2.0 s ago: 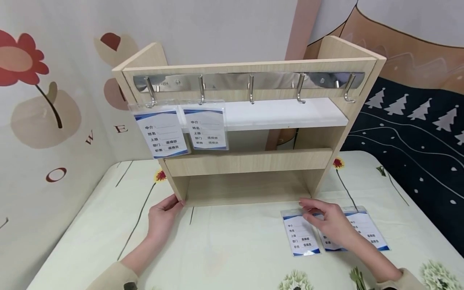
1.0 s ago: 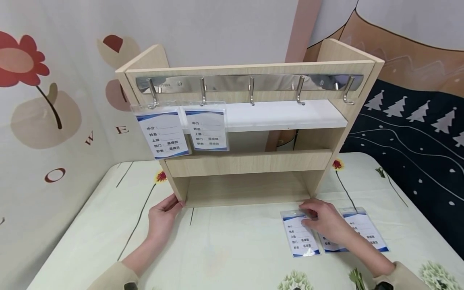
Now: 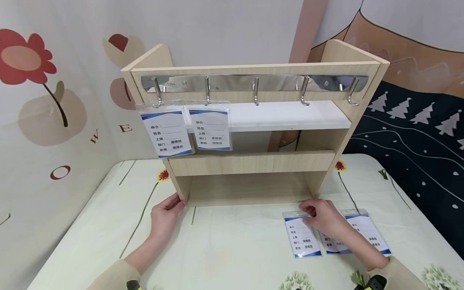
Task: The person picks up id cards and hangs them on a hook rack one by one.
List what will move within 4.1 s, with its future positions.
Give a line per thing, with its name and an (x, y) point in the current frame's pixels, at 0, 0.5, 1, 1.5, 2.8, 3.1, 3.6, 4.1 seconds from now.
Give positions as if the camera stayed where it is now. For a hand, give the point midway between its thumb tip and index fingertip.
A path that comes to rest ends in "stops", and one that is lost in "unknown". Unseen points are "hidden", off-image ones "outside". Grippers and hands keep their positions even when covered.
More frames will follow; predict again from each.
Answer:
blue and white ID card in clear sleeve: (302, 234) (301, 235) (302, 236) (301, 237) (290, 222) (287, 213) (280, 195) (272, 178)
right hand: (295, 216) (296, 218) (295, 220) (293, 221) (289, 202) (287, 194) (283, 177) (278, 159)

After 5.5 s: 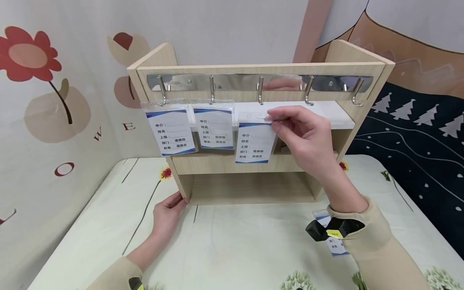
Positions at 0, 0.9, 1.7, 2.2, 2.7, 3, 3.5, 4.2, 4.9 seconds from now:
blue and white ID card in clear sleeve: (255, 139) (258, 129) (258, 133) (254, 129) stops
right hand: (267, 120) (266, 107) (265, 104) (264, 105) (272, 110) (285, 122) (313, 145) (330, 183) (331, 205)

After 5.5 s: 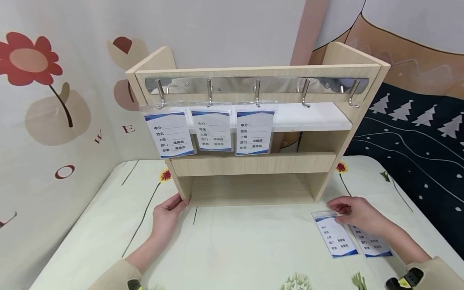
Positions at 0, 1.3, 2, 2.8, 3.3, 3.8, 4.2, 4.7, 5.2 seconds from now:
blue and white ID card in clear sleeve: (334, 234) (338, 234) (339, 233) (327, 224) (324, 223) (325, 213) (324, 198) (325, 185) (323, 176)
right hand: (325, 214) (325, 216) (325, 214) (322, 203) (321, 203) (321, 195) (324, 183) (326, 171) (321, 160)

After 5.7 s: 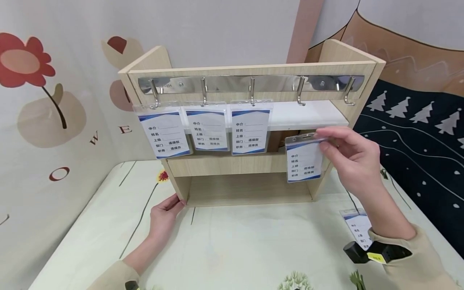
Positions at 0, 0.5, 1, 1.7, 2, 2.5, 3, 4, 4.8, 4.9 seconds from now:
blue and white ID card in clear sleeve: (304, 158) (299, 148) (296, 135) (297, 133) (298, 135) (300, 137) (295, 134) (292, 127) stops
right hand: (315, 139) (311, 125) (308, 112) (310, 108) (309, 108) (310, 106) (306, 107) (310, 112) (326, 155) (329, 159)

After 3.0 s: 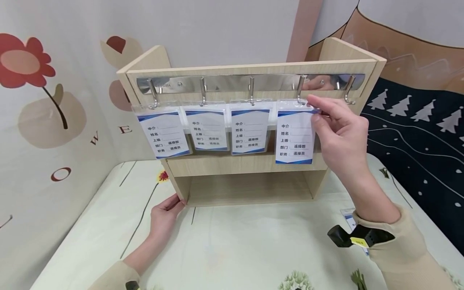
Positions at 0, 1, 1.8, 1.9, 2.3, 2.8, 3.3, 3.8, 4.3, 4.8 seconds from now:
right hand: (306, 106) (310, 111) (326, 154) (330, 158) (355, 159) (376, 178) (359, 195) (352, 205) (357, 210) (355, 212)

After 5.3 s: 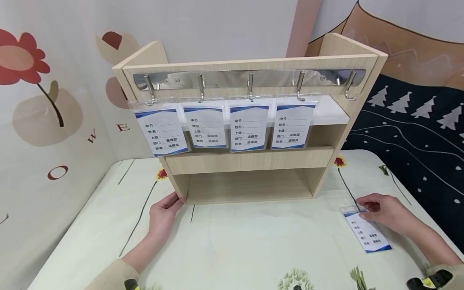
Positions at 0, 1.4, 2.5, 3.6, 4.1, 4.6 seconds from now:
blue and white ID card in clear sleeve: (365, 230) (367, 232) (354, 218) (354, 175) (352, 162) (347, 150)
right hand: (354, 209) (358, 210) (354, 193) (361, 153) (361, 138) (358, 124)

